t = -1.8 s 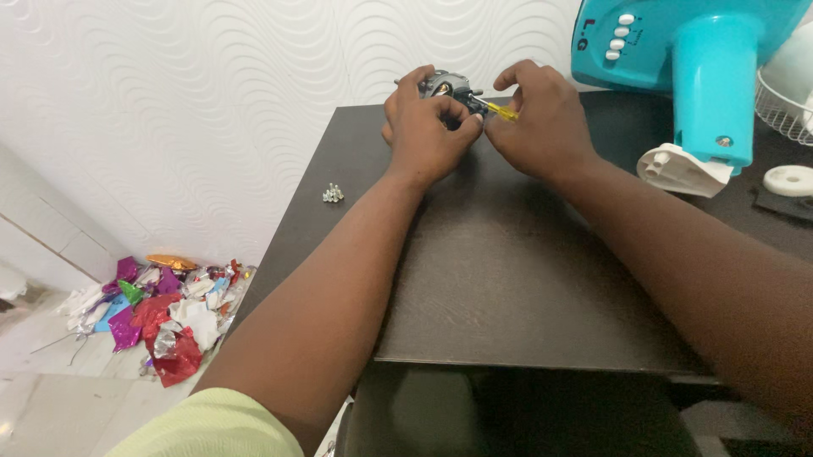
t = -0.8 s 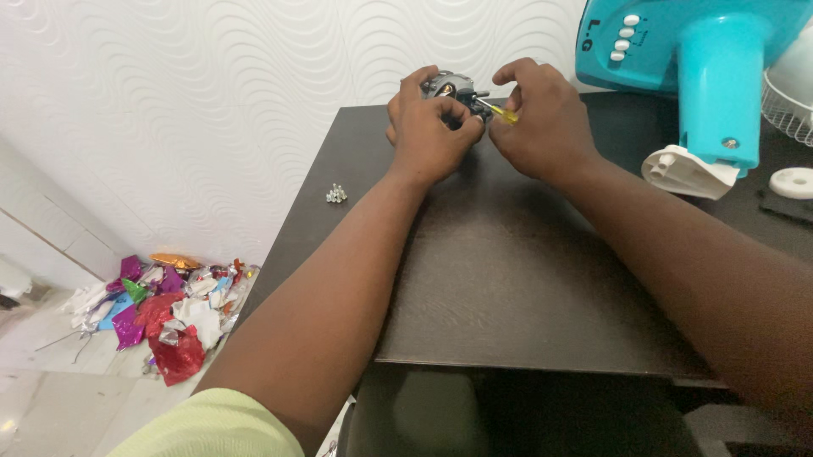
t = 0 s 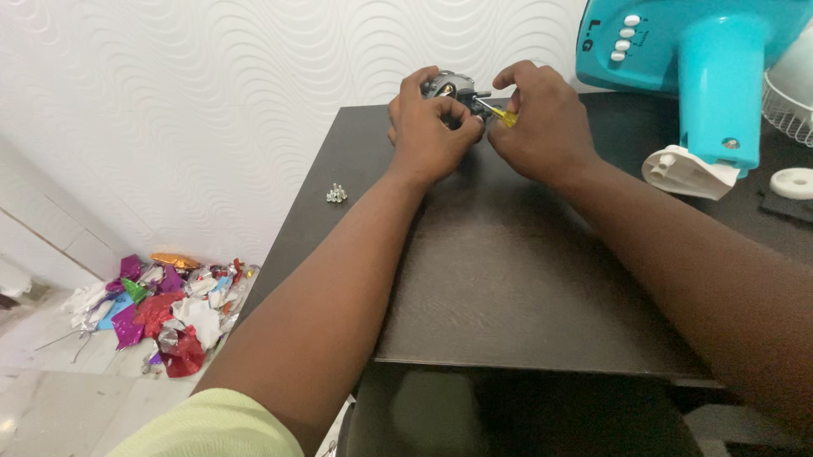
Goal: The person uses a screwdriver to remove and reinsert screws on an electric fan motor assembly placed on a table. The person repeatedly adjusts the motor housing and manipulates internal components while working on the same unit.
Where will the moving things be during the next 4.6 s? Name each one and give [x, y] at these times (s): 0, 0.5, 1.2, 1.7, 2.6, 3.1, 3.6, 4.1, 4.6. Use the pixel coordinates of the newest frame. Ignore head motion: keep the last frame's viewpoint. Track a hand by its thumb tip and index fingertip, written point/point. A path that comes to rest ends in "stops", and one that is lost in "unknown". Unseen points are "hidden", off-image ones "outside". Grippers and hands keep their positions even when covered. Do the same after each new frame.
right hand: [502, 125]/[506, 86] [502, 117]/[513, 86] [504, 109]/[515, 82] [505, 105]/[514, 85] [500, 121]/[504, 90] [501, 128]/[505, 92] [502, 122]/[505, 86] [498, 117]/[505, 82] [502, 109]/[511, 89]

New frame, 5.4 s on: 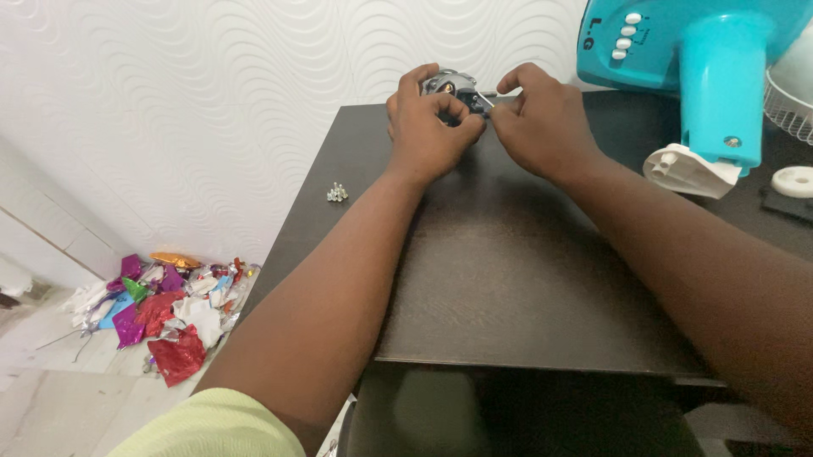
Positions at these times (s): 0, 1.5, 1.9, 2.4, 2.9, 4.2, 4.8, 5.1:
right hand: [502, 108]/[507, 88] [499, 113]/[505, 106] [500, 118]/[506, 102] [502, 117]/[506, 95] [505, 122]/[500, 92] stops

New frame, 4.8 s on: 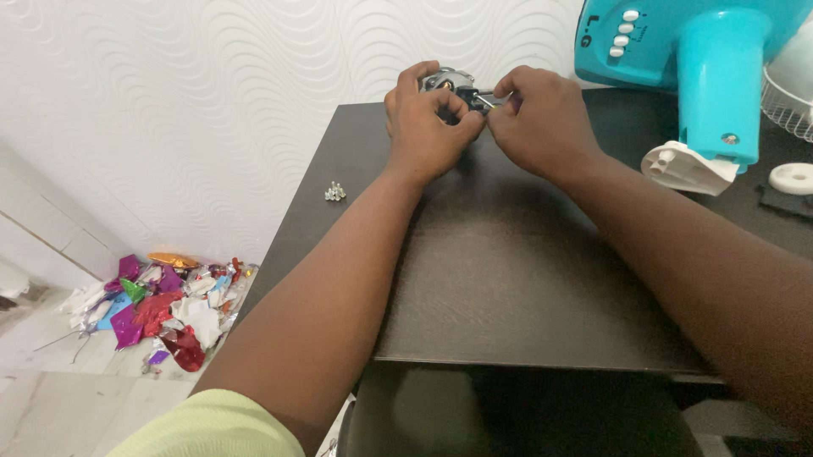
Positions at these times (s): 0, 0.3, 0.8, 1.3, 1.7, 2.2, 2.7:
yellow-handled screwdriver: [490, 105] [500, 112] [532, 92] [528, 89] [529, 93] stops
left hand: [474, 123]/[462, 129] [475, 123]/[464, 126] [480, 126]/[467, 132] [482, 125]/[470, 133] [479, 121]/[467, 128] [477, 116]/[465, 122] [472, 107]/[460, 115]
right hand: [502, 110]/[503, 95] [502, 122]/[498, 93] [498, 107]/[498, 105] [499, 108]/[495, 105] [493, 110]/[495, 110] [493, 110]/[498, 106] [492, 105]/[497, 101]

